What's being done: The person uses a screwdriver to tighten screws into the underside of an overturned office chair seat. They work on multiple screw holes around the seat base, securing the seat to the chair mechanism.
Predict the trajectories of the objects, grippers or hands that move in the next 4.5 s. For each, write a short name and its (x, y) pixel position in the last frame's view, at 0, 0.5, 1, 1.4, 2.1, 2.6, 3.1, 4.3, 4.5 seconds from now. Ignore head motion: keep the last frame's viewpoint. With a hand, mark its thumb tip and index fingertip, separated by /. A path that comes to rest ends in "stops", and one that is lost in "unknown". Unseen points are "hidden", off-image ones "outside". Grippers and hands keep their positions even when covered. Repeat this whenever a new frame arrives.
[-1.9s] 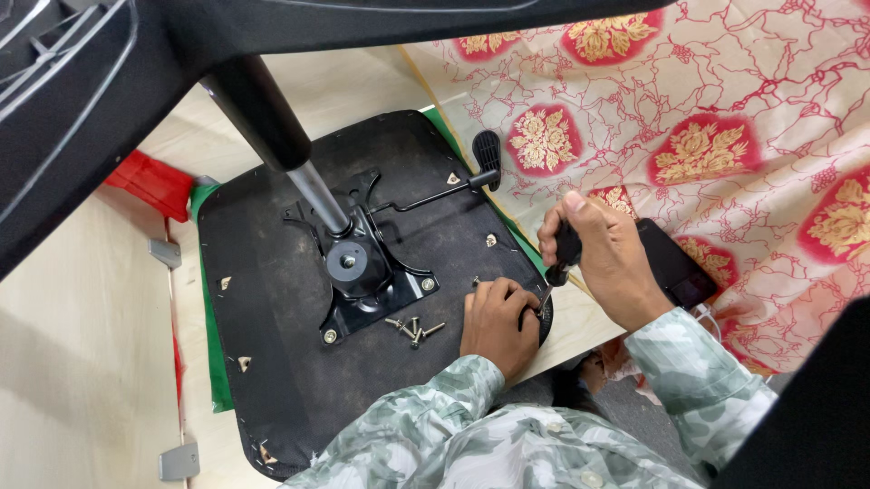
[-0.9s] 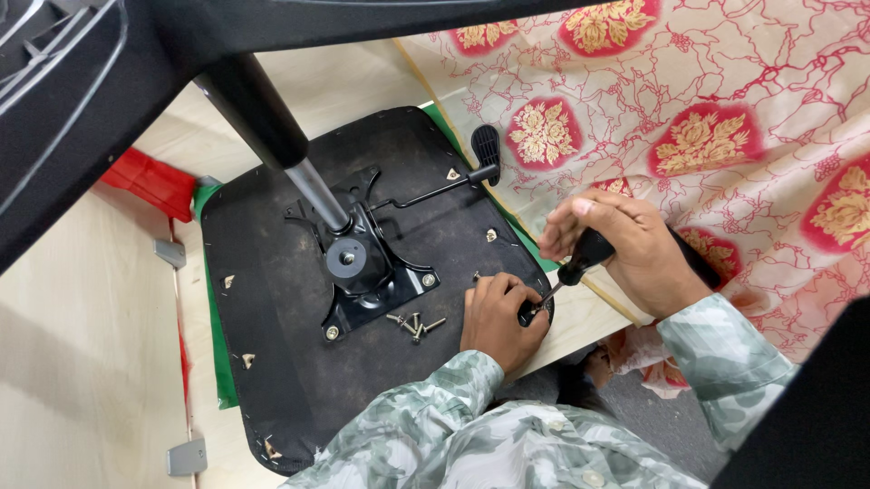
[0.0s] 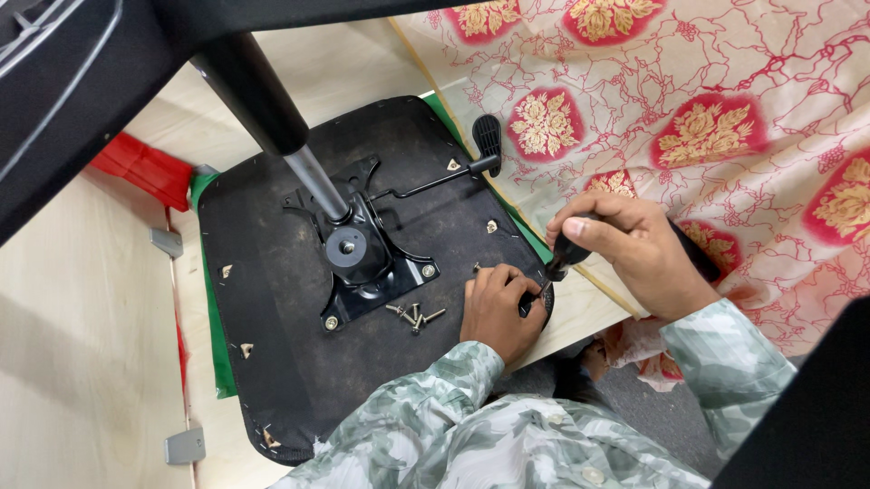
black-handled screwdriver: (564, 257) (551, 260) (551, 253) (561, 241) (567, 269) (560, 275) (563, 272) (563, 272) (575, 266)
left hand: (543, 302)/(537, 295) (538, 303)/(536, 294) (540, 304)/(537, 296) (535, 303)/(535, 292) (521, 308)/(534, 302) (525, 311)/(536, 305) (519, 325)/(532, 308) (527, 330)/(536, 313) (526, 330)/(536, 313)
right hand: (572, 228)/(557, 234) (538, 228)/(542, 231) (532, 195)/(528, 237) (591, 185)/(552, 203) (564, 233)/(536, 242) (535, 228)/(547, 268) (573, 224)/(539, 246) (565, 211)/(543, 249) (588, 211)/(561, 236)

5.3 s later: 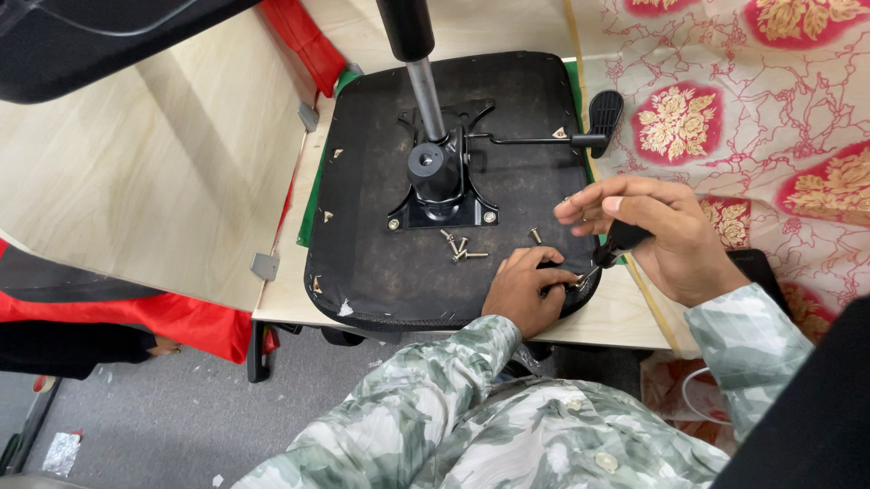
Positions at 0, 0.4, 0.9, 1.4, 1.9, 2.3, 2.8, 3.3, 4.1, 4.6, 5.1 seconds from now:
black-handled screwdriver: (614, 244) (599, 240) (603, 235) (612, 236) (613, 226) (602, 219) (619, 231) (618, 228) (611, 237) (604, 227) (614, 232)
left hand: (556, 292)/(573, 281) (554, 293)/(572, 281) (555, 292)/(572, 280) (560, 291)/(571, 280) (565, 290)/(573, 278) (563, 288)/(571, 277) (560, 290)/(571, 278) (562, 292)/(570, 278) (538, 297)/(568, 279) (563, 296)/(574, 276) (562, 294)/(573, 277)
right hand: (619, 204)/(582, 206) (610, 181)/(589, 217) (629, 195)/(600, 205) (625, 194)/(628, 195) (650, 146)/(612, 195) (627, 176)/(601, 190) (633, 181)/(624, 178) (648, 144)/(622, 191) (613, 195)/(616, 200) (613, 155)/(582, 190) (642, 192)/(611, 203)

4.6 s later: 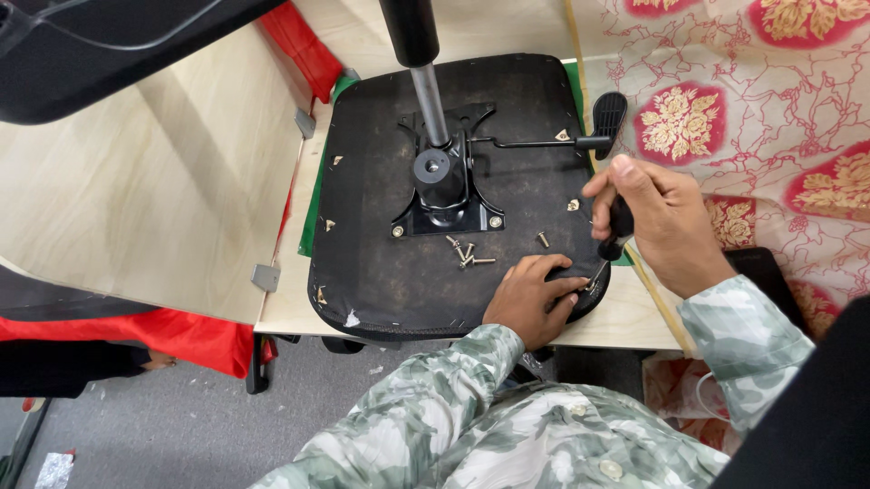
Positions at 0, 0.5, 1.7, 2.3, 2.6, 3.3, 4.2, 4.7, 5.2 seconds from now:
left hand: (571, 303)/(582, 283) (570, 301)/(581, 284) (570, 300)/(580, 280) (579, 333)/(583, 279) (561, 330)/(586, 280) stops
right hand: (624, 162)/(592, 198) (655, 199)/(622, 211) (630, 188)/(595, 191) (636, 187)/(634, 190) (644, 168)/(613, 203) (629, 195)/(630, 207) (644, 186)/(606, 189) (616, 181)/(626, 183) (621, 156)/(597, 193)

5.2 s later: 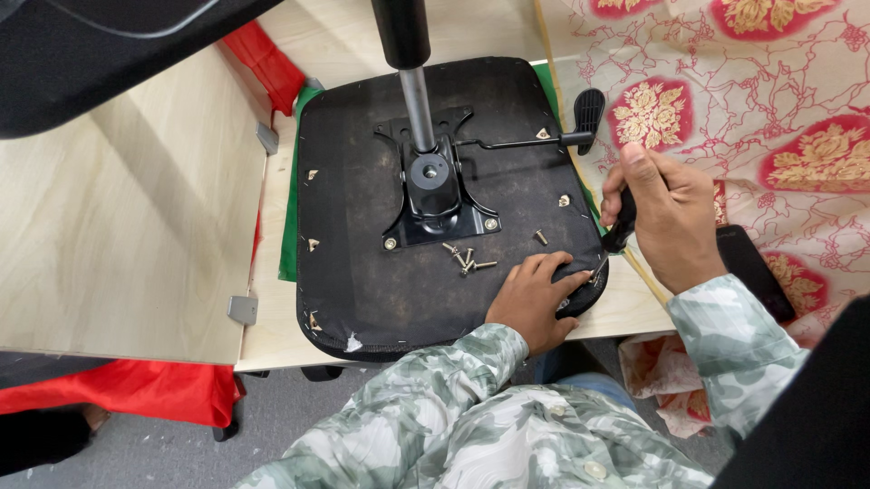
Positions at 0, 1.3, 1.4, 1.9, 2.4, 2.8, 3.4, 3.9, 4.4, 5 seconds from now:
right hand: (633, 150)/(608, 189) (614, 158)/(593, 204) (627, 160)/(604, 203) (645, 199)/(620, 208) (631, 195)/(609, 190) (622, 161)/(604, 206) (618, 212)/(618, 206) (620, 189)/(593, 201) (656, 180)/(613, 192) (632, 197)/(639, 201)

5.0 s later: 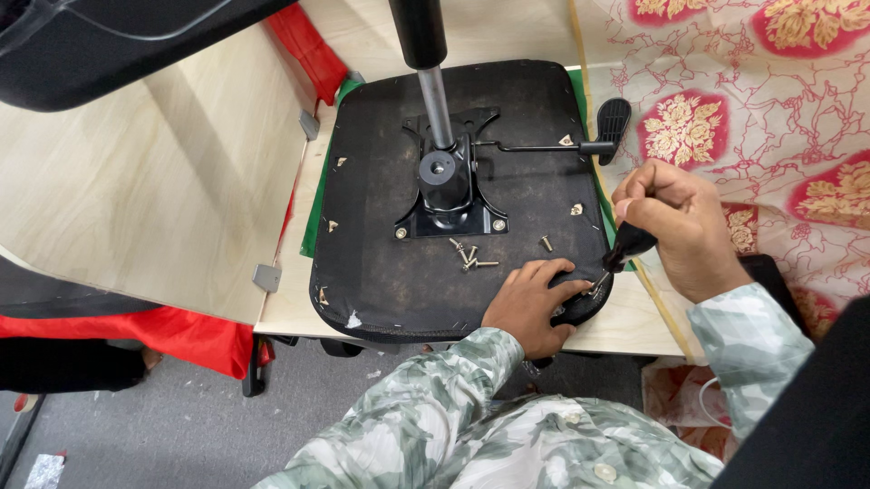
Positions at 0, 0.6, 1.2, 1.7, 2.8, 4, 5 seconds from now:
right hand: (627, 205)/(633, 210) (645, 164)/(613, 205) (608, 202)/(623, 207) (598, 178)/(586, 216) (609, 209)/(624, 213) (612, 200)/(612, 209) (649, 192)/(607, 199)

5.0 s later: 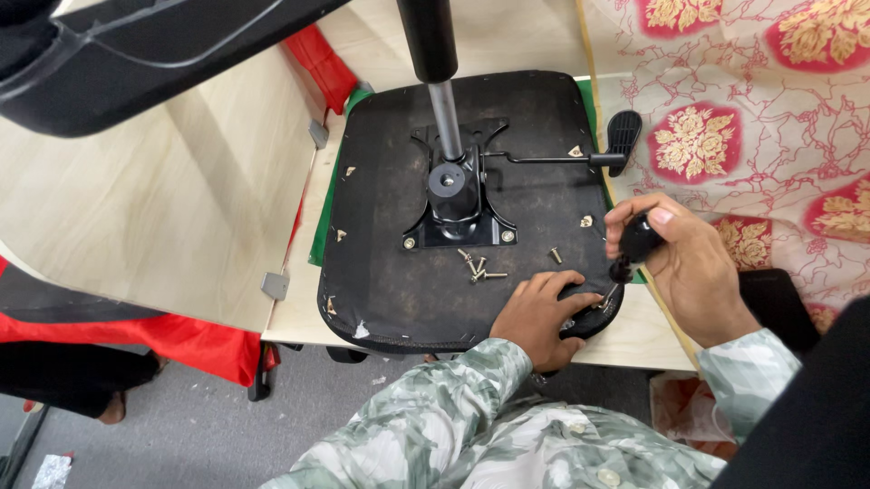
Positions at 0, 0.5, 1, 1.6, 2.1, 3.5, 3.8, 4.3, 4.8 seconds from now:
right hand: (661, 210)/(618, 216) (630, 226)/(644, 234) (654, 177)/(626, 219) (628, 225)/(637, 228) (647, 194)/(613, 227) (645, 200)/(617, 239) (646, 218)/(620, 226) (636, 218)/(651, 227) (634, 218)/(611, 240)

